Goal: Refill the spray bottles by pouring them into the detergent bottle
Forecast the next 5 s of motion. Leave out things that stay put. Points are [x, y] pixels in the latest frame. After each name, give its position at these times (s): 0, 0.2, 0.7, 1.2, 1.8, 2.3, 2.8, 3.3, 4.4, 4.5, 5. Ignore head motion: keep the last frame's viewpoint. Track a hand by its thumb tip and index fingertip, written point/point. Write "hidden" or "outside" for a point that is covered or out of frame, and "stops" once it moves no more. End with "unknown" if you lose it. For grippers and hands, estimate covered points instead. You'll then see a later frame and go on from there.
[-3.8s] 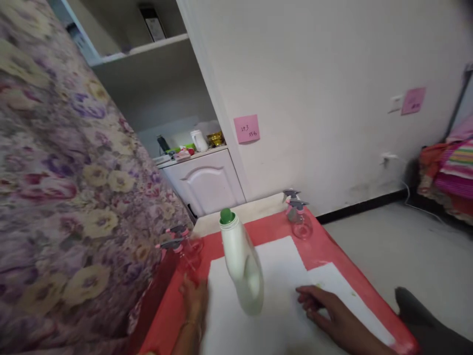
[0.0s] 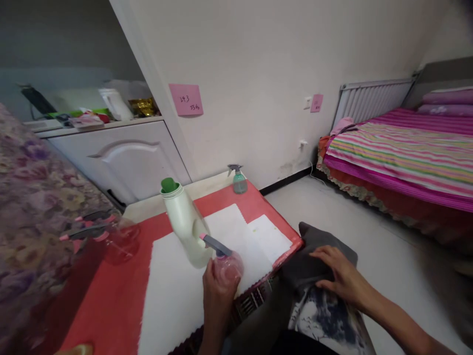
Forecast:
dark grey cushion: [319, 258] [318, 258] [321, 272] [321, 248] stops
left hand: [234, 273]/[212, 258] [234, 273]/[213, 257] [234, 273]/[213, 258] [233, 282]/[213, 263] [235, 280]/[217, 259] [223, 269]/[219, 251] [211, 254]/[221, 248] [217, 250]/[222, 246] stops
right hand: [316, 281]/[308, 259] [341, 284]/[331, 281] [341, 317]/[330, 313] [296, 285]/[286, 282] [235, 291]/[222, 256] [229, 291]/[221, 256] [227, 293]/[221, 257] [226, 272]/[221, 255] [218, 265]/[221, 255] [220, 265]/[219, 259] [219, 266]/[217, 257]

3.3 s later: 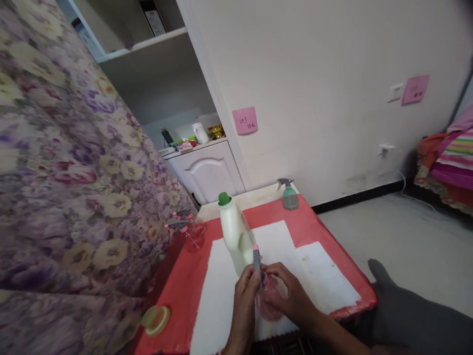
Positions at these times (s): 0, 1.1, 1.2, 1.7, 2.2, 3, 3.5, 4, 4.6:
right hand: [267, 298]/[264, 276] [260, 286]/[264, 276] [262, 287]/[261, 279] [261, 288]/[259, 277] [260, 286]/[261, 274] [263, 285]/[261, 278] [263, 286]/[261, 282] [261, 288]/[260, 280] [258, 290]/[263, 276]

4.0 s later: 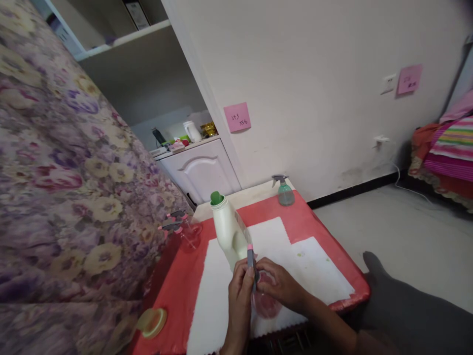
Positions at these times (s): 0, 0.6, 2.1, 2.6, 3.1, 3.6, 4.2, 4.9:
grey and pink trigger spray head: [252, 264] [252, 267] [254, 269] [251, 269] [232, 267] [239, 271] [198, 290] [212, 282]
left hand: [253, 267]/[258, 263] [254, 269]/[259, 273] [251, 278]/[258, 266] [258, 282]/[257, 268] [246, 278]/[239, 265] [251, 282]/[243, 270] [215, 301]/[208, 283] [202, 300]/[211, 285]

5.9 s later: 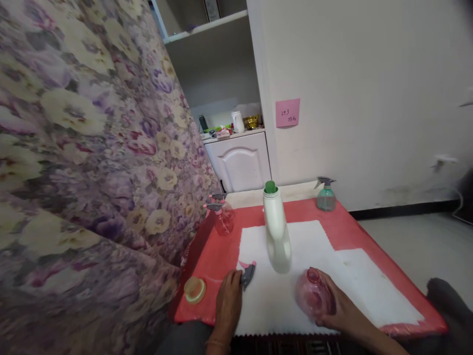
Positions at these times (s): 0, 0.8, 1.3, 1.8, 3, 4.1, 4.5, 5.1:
clear pink spray bottle body: [315, 294] [318, 289] [329, 251] [309, 193] [290, 176] stops
right hand: [321, 320]/[312, 271] [320, 309]/[316, 267] [327, 269]/[328, 235] [314, 208]/[311, 182] [308, 183]/[288, 164] [307, 173]/[284, 163] stops

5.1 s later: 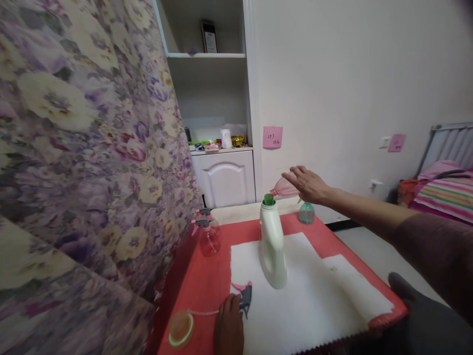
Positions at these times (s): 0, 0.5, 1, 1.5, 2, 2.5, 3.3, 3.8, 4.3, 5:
clear pink spray bottle body: [286, 187] [285, 186] [283, 186] [277, 183] [275, 183] [278, 184] [310, 270] [315, 294] stops
grey and pink trigger spray head: [245, 297] [246, 297] [246, 297] [245, 297] [245, 297] [245, 297] [245, 295] [243, 287] [267, 262] [302, 249]
left hand: [233, 313]/[239, 298] [233, 313]/[239, 299] [233, 313]/[240, 299] [233, 313]/[240, 299] [233, 313]/[241, 298] [232, 312]/[240, 298] [232, 309]/[239, 296] [236, 304]/[237, 290] [287, 266]/[264, 257] [315, 257]/[302, 251]
right hand: [303, 186]/[283, 176] [303, 185]/[282, 175] [297, 181]/[278, 175] [285, 180]/[270, 178] [281, 181]/[265, 178] [288, 183]/[268, 177] [315, 288]/[307, 253] [319, 316]/[310, 273] [319, 310]/[310, 271] [321, 311]/[311, 270]

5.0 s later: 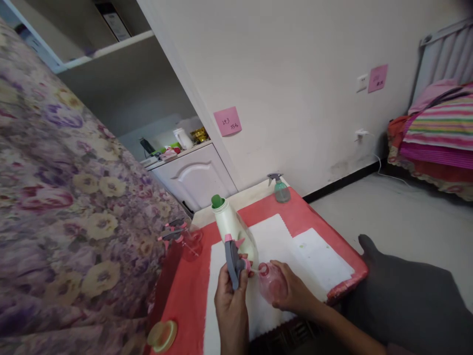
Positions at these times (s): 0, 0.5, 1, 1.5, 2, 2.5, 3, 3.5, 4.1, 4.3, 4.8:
grey and pink trigger spray head: [234, 261] [253, 259] [257, 258] stops
left hand: [243, 269]/[239, 261] [263, 267]/[258, 262] [266, 267]/[262, 263] [267, 271]/[264, 264] [265, 280]/[262, 263] [258, 258]/[260, 265] stops
right hand: [277, 302]/[270, 263] [277, 303]/[271, 262] [277, 301]/[271, 262] [276, 277]/[269, 258] [268, 275]/[263, 272] [268, 273]/[263, 272] [264, 274]/[262, 271] [262, 273]/[261, 268] stops

